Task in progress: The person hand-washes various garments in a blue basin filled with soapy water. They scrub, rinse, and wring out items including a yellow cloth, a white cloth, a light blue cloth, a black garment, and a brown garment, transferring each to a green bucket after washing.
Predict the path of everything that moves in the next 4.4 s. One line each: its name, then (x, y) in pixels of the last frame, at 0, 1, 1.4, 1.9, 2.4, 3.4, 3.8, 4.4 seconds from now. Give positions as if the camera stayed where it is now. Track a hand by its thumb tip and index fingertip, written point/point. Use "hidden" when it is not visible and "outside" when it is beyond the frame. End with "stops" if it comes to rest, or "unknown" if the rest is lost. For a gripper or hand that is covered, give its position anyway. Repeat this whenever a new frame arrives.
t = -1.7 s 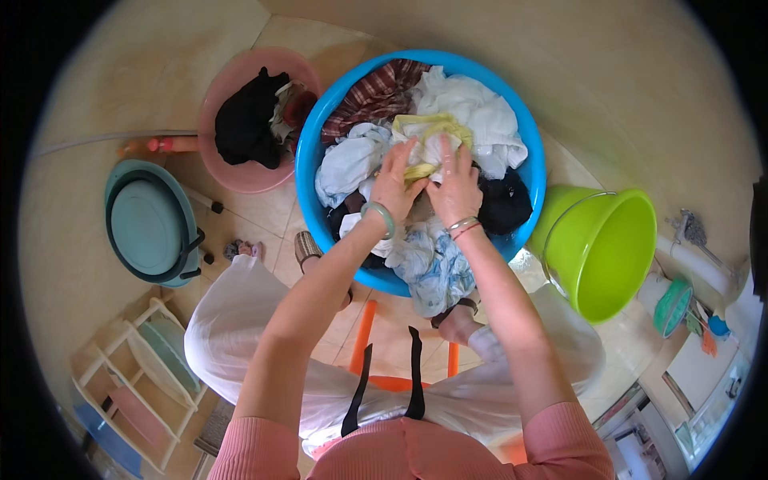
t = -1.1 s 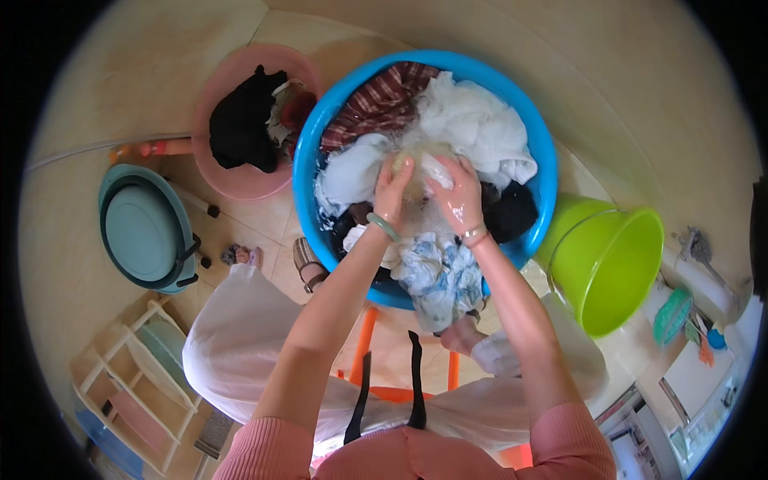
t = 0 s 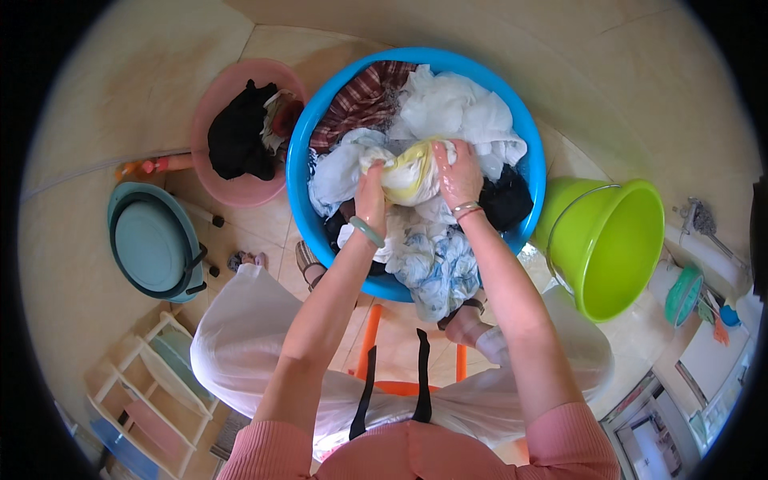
white and yellow garment: (410, 170) (384, 204) (377, 205) (417, 191) (447, 267) (434, 246) (414, 208) (429, 220)
left hand: (378, 162)/(384, 159) (380, 147)/(403, 142) (370, 167)/(387, 155) (385, 150)/(403, 154) (435, 304)/(446, 288) (397, 189)/(394, 166) (404, 194)/(383, 158) (382, 160)/(404, 164)
right hand: (436, 145)/(445, 143) (337, 258)/(336, 232) (350, 231)/(369, 175) (484, 172)/(464, 186) (470, 215)/(463, 208) (456, 288)/(459, 249) (422, 187)/(417, 151) (413, 212)/(403, 185)

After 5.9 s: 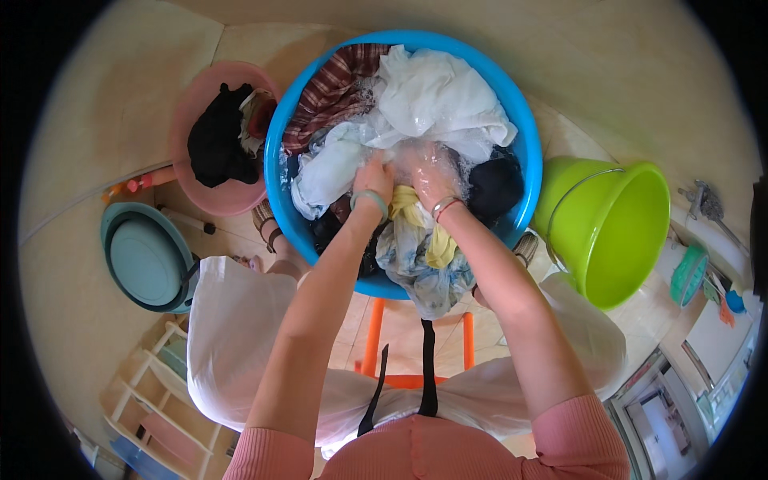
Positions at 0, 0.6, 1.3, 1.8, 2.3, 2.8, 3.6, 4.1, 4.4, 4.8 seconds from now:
white and yellow garment: (414, 210) (397, 208) (404, 213) (402, 179) (401, 195) (405, 177) (415, 195) (406, 173) (413, 187) (422, 180)
left hand: (394, 166)/(384, 153) (363, 141)/(394, 150) (361, 176)/(387, 162) (400, 183)/(381, 149) (401, 187)/(395, 174) (372, 147)/(385, 139) (379, 152)/(390, 149) (420, 212)/(410, 166) (416, 205)/(419, 185) (414, 201)/(403, 169)
right hand: (413, 169)/(410, 154) (367, 270)/(354, 269) (370, 207)/(382, 199) (416, 191)/(415, 162) (398, 179)/(407, 175) (412, 198)/(397, 171) (440, 146)/(447, 148) (424, 200)/(430, 171) (420, 196)/(424, 168) (436, 179)/(437, 159)

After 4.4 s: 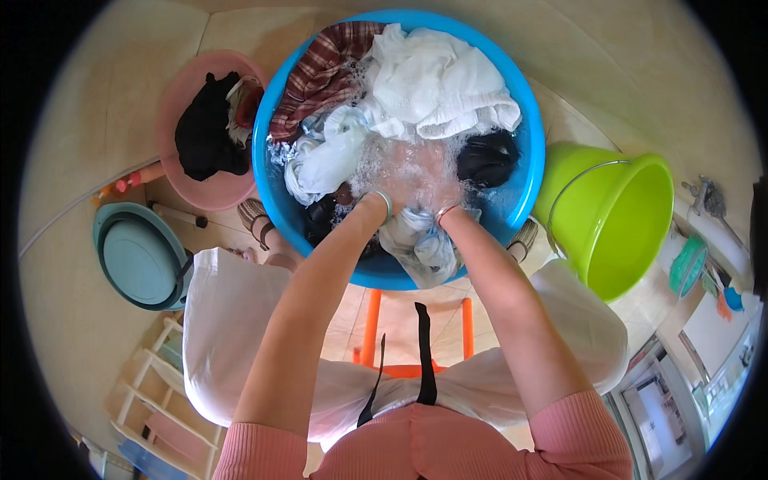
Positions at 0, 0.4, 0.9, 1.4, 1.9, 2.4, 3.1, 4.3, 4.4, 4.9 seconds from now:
white and yellow garment: (410, 174) (420, 168) (442, 225) (444, 241) (427, 307) (451, 243) (441, 210) (441, 279) (446, 279) (439, 270)
left hand: (413, 192)/(416, 172) (411, 190)/(400, 157) (406, 217)/(465, 201) (439, 231)/(472, 216) (403, 330)/(472, 306) (492, 295)/(487, 287) (436, 241)/(450, 219) (427, 322)/(478, 303) (440, 328)/(478, 317) (428, 289)/(470, 281)
right hand: (417, 182)/(421, 154) (434, 166)/(435, 145) (473, 251)/(480, 238) (481, 264)/(456, 246) (446, 244)/(393, 204) (415, 215)/(424, 222) (420, 203)/(447, 170) (484, 124)/(417, 138) (483, 109)/(436, 122) (460, 151)/(447, 119)

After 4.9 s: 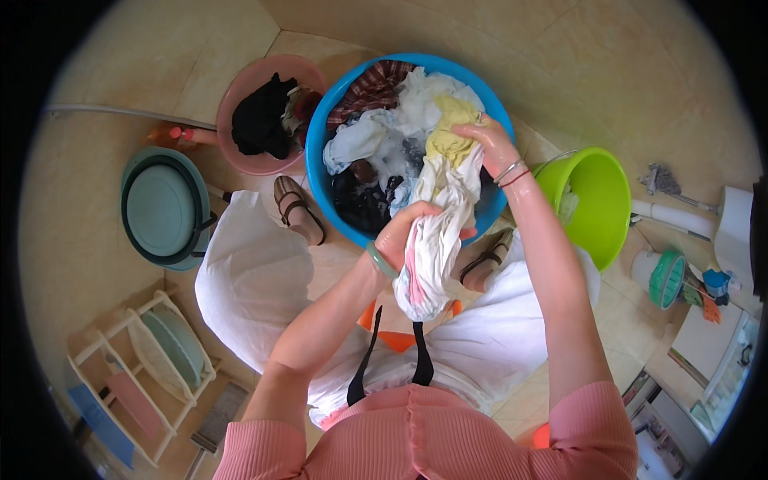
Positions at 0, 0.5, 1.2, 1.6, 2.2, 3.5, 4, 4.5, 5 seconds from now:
white and yellow garment: (442, 204) (433, 200) (447, 198) (451, 196) (448, 190) (415, 203) (427, 197) (416, 115) (462, 100)
left hand: (435, 204)/(464, 209) (422, 159)/(446, 161) (429, 154)/(465, 164) (450, 167)/(455, 165) (466, 175)/(451, 162) (405, 187)/(394, 175) (393, 153)/(459, 165) (449, 126)/(437, 107) (464, 174)/(463, 123)
right hand: (457, 127)/(450, 115) (443, 197)/(446, 181) (483, 125)/(454, 120) (441, 143)/(450, 136) (437, 137)/(447, 120) (415, 218)/(410, 207) (404, 276)/(401, 269) (493, 139)/(477, 137) (450, 130)/(427, 117)

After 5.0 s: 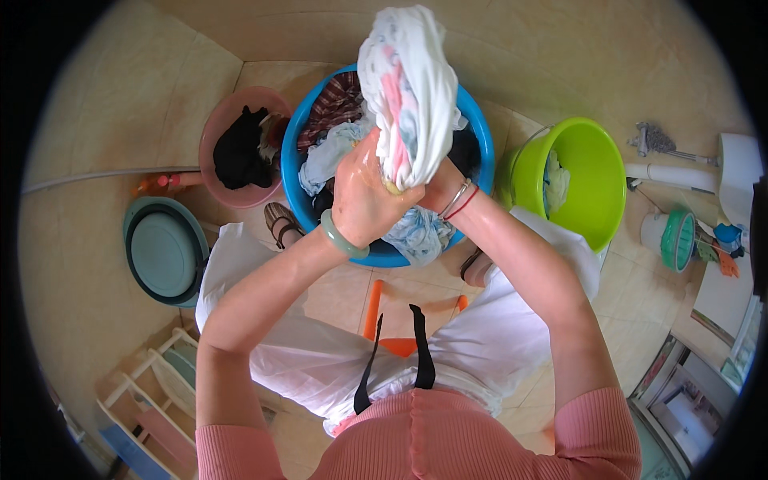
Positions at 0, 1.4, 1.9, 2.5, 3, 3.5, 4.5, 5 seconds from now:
white and yellow garment: (406, 102) (552, 162) (559, 166) stops
light blue and white patterned cloth: (420, 235) (420, 235) (420, 235) (404, 224) (419, 223) (407, 155) (389, 167) (375, 155)
left hand: (418, 180)/(404, 129) (557, 190)/(569, 167) (475, 179)/(476, 167) (342, 185)/(342, 157) (353, 200)/(363, 168) (390, 180)/(385, 155) (385, 171)/(377, 165) (370, 148)/(391, 151)
right hand: (401, 136)/(378, 126) (519, 160)/(504, 141) (587, 152)/(569, 143) (384, 207)/(386, 184) (420, 207)/(430, 190) (455, 140)/(449, 118) (387, 167)/(391, 158) (345, 216)/(345, 176)

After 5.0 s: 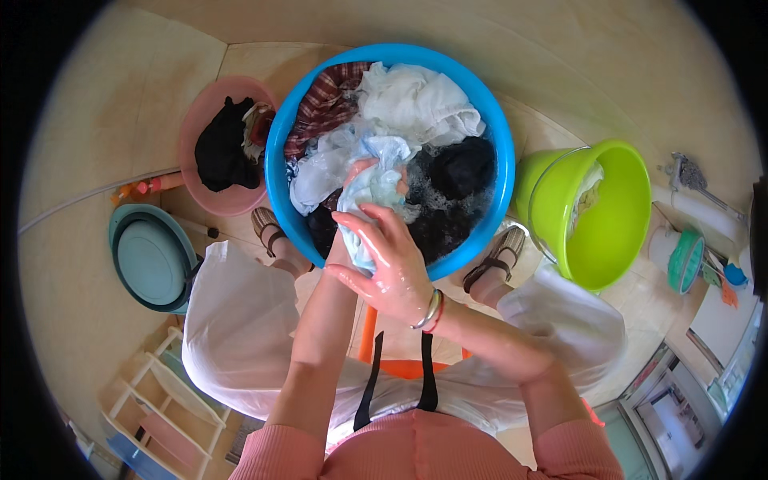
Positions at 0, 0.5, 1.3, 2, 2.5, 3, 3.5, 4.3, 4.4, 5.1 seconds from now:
light blue and white patterned cloth: (376, 196) (372, 198) (394, 192) (381, 200) (381, 206) (386, 180) (383, 184) (363, 199) (396, 200) (390, 186)
left hand: (369, 160)/(395, 163) (361, 180)/(376, 174) (381, 169)/(366, 165) (376, 169)/(384, 155) (365, 178)/(375, 172) (378, 178)/(364, 160) (369, 156)/(386, 160) (353, 179)/(367, 170) (362, 176)/(373, 174) (374, 181)/(367, 172)
right hand: (338, 260)/(337, 215) (361, 178)/(372, 179) (403, 182)/(410, 174) (330, 259)/(343, 248) (373, 177)/(379, 177) (403, 193)/(406, 168) (372, 198)/(379, 186) (356, 188)/(368, 185) (391, 162)/(399, 159) (399, 171)/(399, 161)

